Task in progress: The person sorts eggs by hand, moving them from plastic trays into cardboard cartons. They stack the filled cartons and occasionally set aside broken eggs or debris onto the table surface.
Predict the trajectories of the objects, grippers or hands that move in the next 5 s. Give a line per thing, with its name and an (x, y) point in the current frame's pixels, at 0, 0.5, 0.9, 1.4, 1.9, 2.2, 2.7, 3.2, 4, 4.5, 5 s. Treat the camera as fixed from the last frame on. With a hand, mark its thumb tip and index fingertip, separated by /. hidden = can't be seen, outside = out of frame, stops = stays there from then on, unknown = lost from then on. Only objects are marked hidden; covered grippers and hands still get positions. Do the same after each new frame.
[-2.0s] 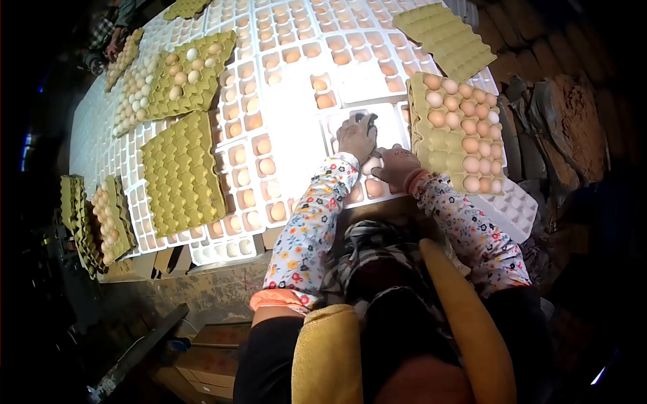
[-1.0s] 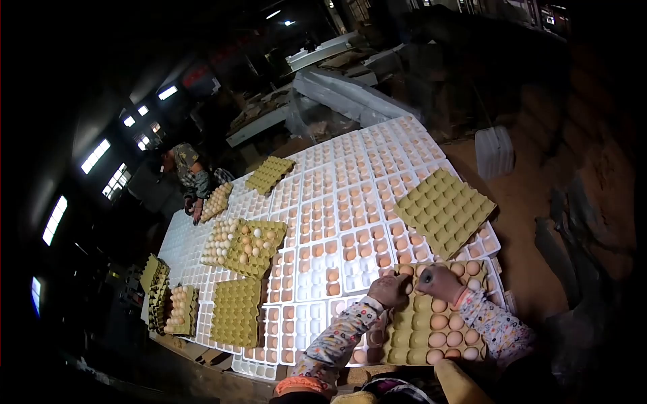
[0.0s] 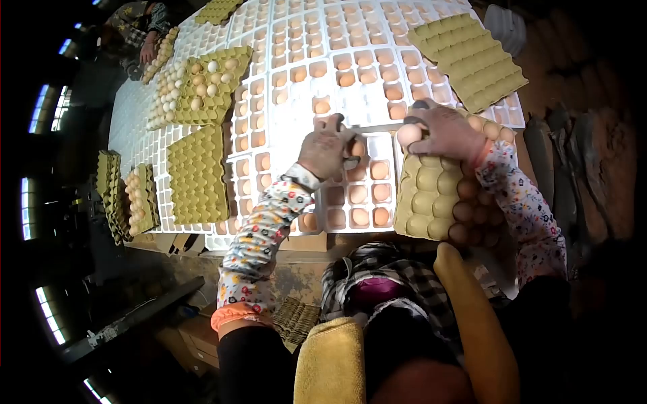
handful of brown eggs: (353, 149) (329, 92) hidden hidden hidden hidden hidden hidden hidden hidden hidden
handful of brown eggs: (410, 133) (371, 99) (380, 106) hidden hidden hidden hidden hidden hidden hidden hidden
handful of brown eggs: hidden hidden hidden (469, 212) (475, 212) (474, 183) (370, 227) (274, 183) hidden hidden hidden
handful of brown eggs: hidden hidden hidden (501, 237) (500, 224) (528, 225) (502, 196) (301, 202) hidden hidden hidden
handful of brown eggs: hidden hidden hidden hidden hidden hidden hidden hidden (475, 183) (484, 169) (482, 145)
handful of brown eggs: hidden hidden hidden hidden hidden hidden hidden hidden (481, 226) (525, 230) (514, 214)
left hand: (348, 160)/(351, 136) (351, 86)/(341, 67) (357, 100)/(361, 80) (462, 247)/(476, 227) (474, 223)/(476, 196) (470, 195)/(477, 181) (370, 244)/(367, 209) (281, 184)/(282, 163) (439, 202)/(446, 174) (480, 173)/(470, 155) (472, 158)/(479, 130)
right hand: (416, 149)/(414, 127) (358, 95)/(358, 83) (420, 168)/(420, 149) (504, 244)/(506, 229) (497, 232)/(504, 211) (528, 219)/(527, 203) (502, 207)/(507, 186) (301, 203)/(297, 190) (473, 240)/(479, 222) (521, 231)/(524, 221) (517, 208)/(510, 197)

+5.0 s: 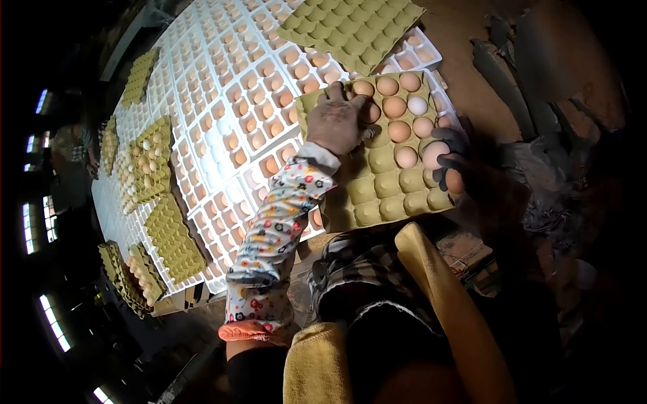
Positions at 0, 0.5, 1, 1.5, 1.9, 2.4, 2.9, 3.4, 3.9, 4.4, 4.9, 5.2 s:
empty cardboard egg tray: (351, 30) (351, 30) (351, 30) (351, 30) (351, 30) (351, 30) (351, 30) (312, 5) (163, 221) (193, 244) (194, 243) (203, 228)
empty cardboard egg tray: (175, 238) (175, 238) (175, 238) (175, 238) (175, 238) (175, 238) (175, 238) (175, 238) (182, 264) (197, 248) (198, 247) (208, 233)
handful of brown eggs: (366, 111) (249, 199) (197, 182) (201, 155) hidden hidden hidden hidden hidden hidden hidden hidden
handful of brown eggs: (444, 167) (392, 155) (213, 162) (211, 155) hidden hidden hidden hidden hidden hidden hidden hidden
brown egg: hidden hidden hidden hidden (272, 123) (270, 97) (226, 144) hidden hidden hidden hidden hidden
left hand: (366, 128)/(361, 96) (248, 203)/(249, 193) (211, 180)/(204, 165) (210, 153)/(200, 145) (283, 131)/(271, 102) (273, 105)/(258, 94) (242, 144)/(223, 133) (216, 284)/(211, 285) (194, 286)/(192, 281) (197, 286)/(197, 280) (189, 287)/(191, 281) (189, 282)/(188, 275)
right hand: (441, 160)/(432, 149) (398, 167)/(391, 145) (223, 164)/(214, 162) (221, 154)/(218, 145) (375, 152)/(384, 129) (407, 131)/(430, 102) (361, 51)/(369, 17) (324, 43)/(313, 10) (178, 256)/(155, 257) (201, 269)/(185, 260) (365, 242)/(385, 223) (437, 170)/(452, 153)

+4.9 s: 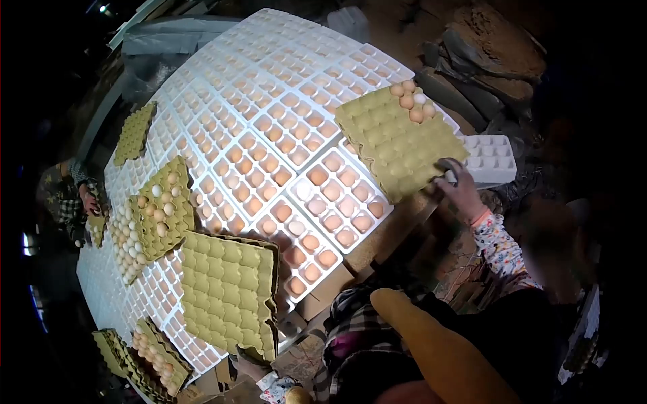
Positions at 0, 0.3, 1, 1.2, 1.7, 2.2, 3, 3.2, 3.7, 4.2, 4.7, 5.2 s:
cardboard egg tray: (401, 139) (398, 145) (397, 145) (386, 148) (333, 239) (209, 324) (216, 321) stops
empty cardboard egg tray: (228, 293) (248, 260) (268, 97) stops
empty cardboard egg tray: (235, 297) (254, 265) (271, 105) (271, 105) (271, 105) (271, 105) (271, 105) (271, 105) (271, 105) (271, 105) (271, 105) hidden
three brown eggs: hidden hidden hidden hidden hidden (185, 302) (184, 300) (196, 287) (196, 294) (192, 303) (155, 328) (115, 268)
handful of brown and white eggs: hidden hidden hidden hidden hidden (189, 294) (197, 301) (201, 286) (221, 264) (193, 270) (159, 289) (132, 240)
left hand: (233, 346)/(234, 340) (244, 324)/(239, 318) (358, 144)/(358, 152) (375, 142)/(357, 152) (285, 266)/(264, 253) (188, 342)/(193, 336) (171, 308)/(157, 296) (180, 289)/(174, 281) (191, 303)/(180, 292) (193, 319)/(182, 306) (146, 334)/(144, 326) (113, 267)/(115, 263)
right hand: (436, 181)/(442, 161) (450, 129)/(452, 118) (429, 127)/(431, 118) (426, 121)/(425, 113) (391, 249)/(380, 235) (220, 315)/(214, 303) (206, 313)/(192, 299) (196, 290)/(193, 279) (213, 255)/(214, 255) (190, 276)/(183, 264) (151, 293)/(152, 285) (128, 252)/(126, 230)

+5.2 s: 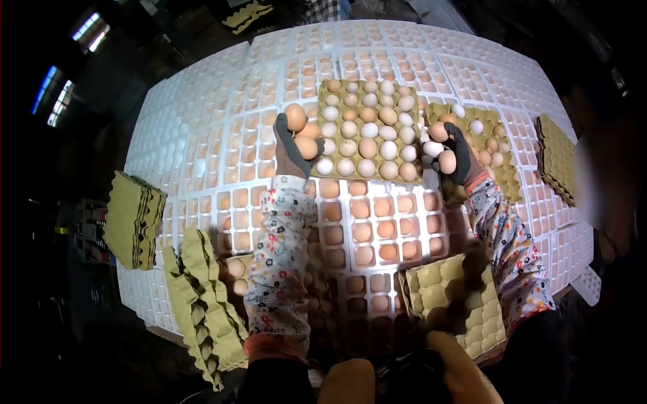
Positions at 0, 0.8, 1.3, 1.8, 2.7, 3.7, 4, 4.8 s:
cardboard egg tray: (453, 305) (453, 305) (453, 305) (453, 305) (557, 266) (539, 260) (554, 264) (568, 162)
cardboard tray of pale eggs: (368, 131) (282, 160) (262, 168) stops
three brown eggs: (302, 131) (204, 165) (379, 178) (376, 144) hidden hidden hidden hidden
handful of brown and white eggs: (440, 147) (337, 163) (408, 178) (399, 133) hidden hidden hidden hidden
left hand: (327, 132)/(313, 127) (220, 170)/(215, 165) (370, 190)/(382, 171) (394, 130)/(385, 118) (441, 277)/(443, 261) (435, 206)/(433, 192) (451, 276)/(447, 256) (446, 275)/(434, 261)
right hand: (437, 157)/(438, 127) (338, 158)/(329, 147) (408, 198)/(408, 168) (398, 126)/(392, 118) (544, 304)/(552, 295) (507, 280)/(526, 267) (530, 288)/(548, 269) (560, 189)/(567, 172)

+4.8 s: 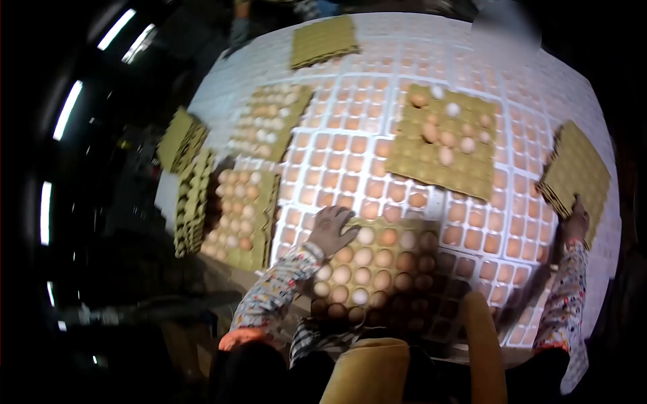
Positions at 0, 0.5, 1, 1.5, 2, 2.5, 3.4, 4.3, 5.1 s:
cardboard egg tray: (578, 180) (510, 286) (469, 312) (469, 312) hidden hidden hidden hidden hidden
cardboard tray full of brown eggs: (374, 273) (374, 273) (374, 273) (374, 273) (374, 273) (374, 274) (190, 274) (203, 207) (206, 208)
loose stack of empty cardboard trays: (194, 202) (197, 195) (209, 189) (200, 197) (495, 255) (530, 281) stops
neat stack of empty cardboard trays: (182, 139) (182, 139) (182, 139) (182, 139) (182, 139) (182, 139) (182, 139) (182, 139) (169, 164)
left hand: (356, 232)/(350, 214) (188, 231)/(167, 225) (190, 235)/(178, 216) (186, 239)/(173, 220) (286, 324)/(285, 313) (331, 297)/(327, 282) (163, 276)/(171, 269) (178, 184)/(181, 179) (146, 190)/(151, 184)
right hand: (563, 214)/(577, 194) (495, 334)/(522, 309) (276, 310)/(284, 286) (186, 272)/(202, 241) (476, 370)/(482, 359) (418, 299)/(442, 280) (191, 297)/(197, 290) (211, 219)/(218, 214) (208, 222)/(216, 217)

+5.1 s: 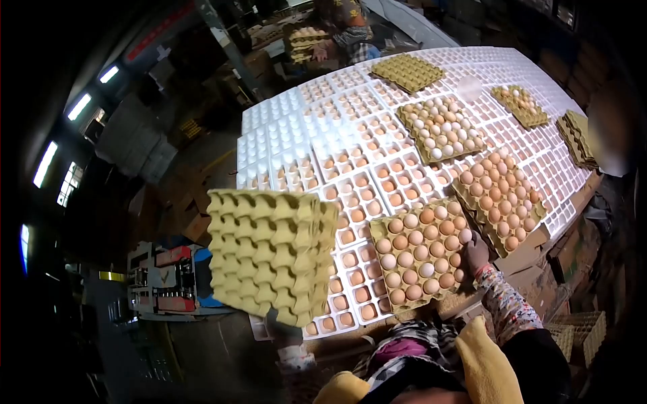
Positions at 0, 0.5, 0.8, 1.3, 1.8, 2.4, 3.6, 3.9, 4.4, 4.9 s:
neat stack of empty cardboard trays: (271, 255) (277, 287) stops
handful of brown eggs: hidden hidden (401, 294) (385, 282) (367, 244) (335, 159) hidden hidden hidden hidden
handful of brown eggs: hidden hidden (420, 279) (431, 262) (424, 255) (384, 183) hidden hidden hidden hidden
pair of pale eggs: hidden hidden hidden hidden hidden hidden (383, 256) (380, 250) (376, 221) (384, 199)
handful of brown eggs: hidden hidden hidden hidden hidden hidden (395, 237) (405, 224) (431, 187) (427, 194)
left hand: (273, 308)/(276, 293) (300, 326)/(279, 320) (411, 310)/(406, 292) (398, 289)/(386, 275) (385, 258)/(372, 245) (327, 160)/(330, 161) (386, 272)/(385, 249) (376, 249)/(374, 243) (379, 214)/(381, 211) (385, 199)/(377, 199)
right hand: (471, 241)/(471, 231) (461, 223)/(460, 214) (423, 279)/(420, 258) (427, 256)/(425, 250) (419, 251)/(414, 249) (385, 184)/(387, 186) (399, 252)/(388, 241) (405, 222)/(400, 216) (432, 180)/(425, 175) (426, 201)/(426, 194)

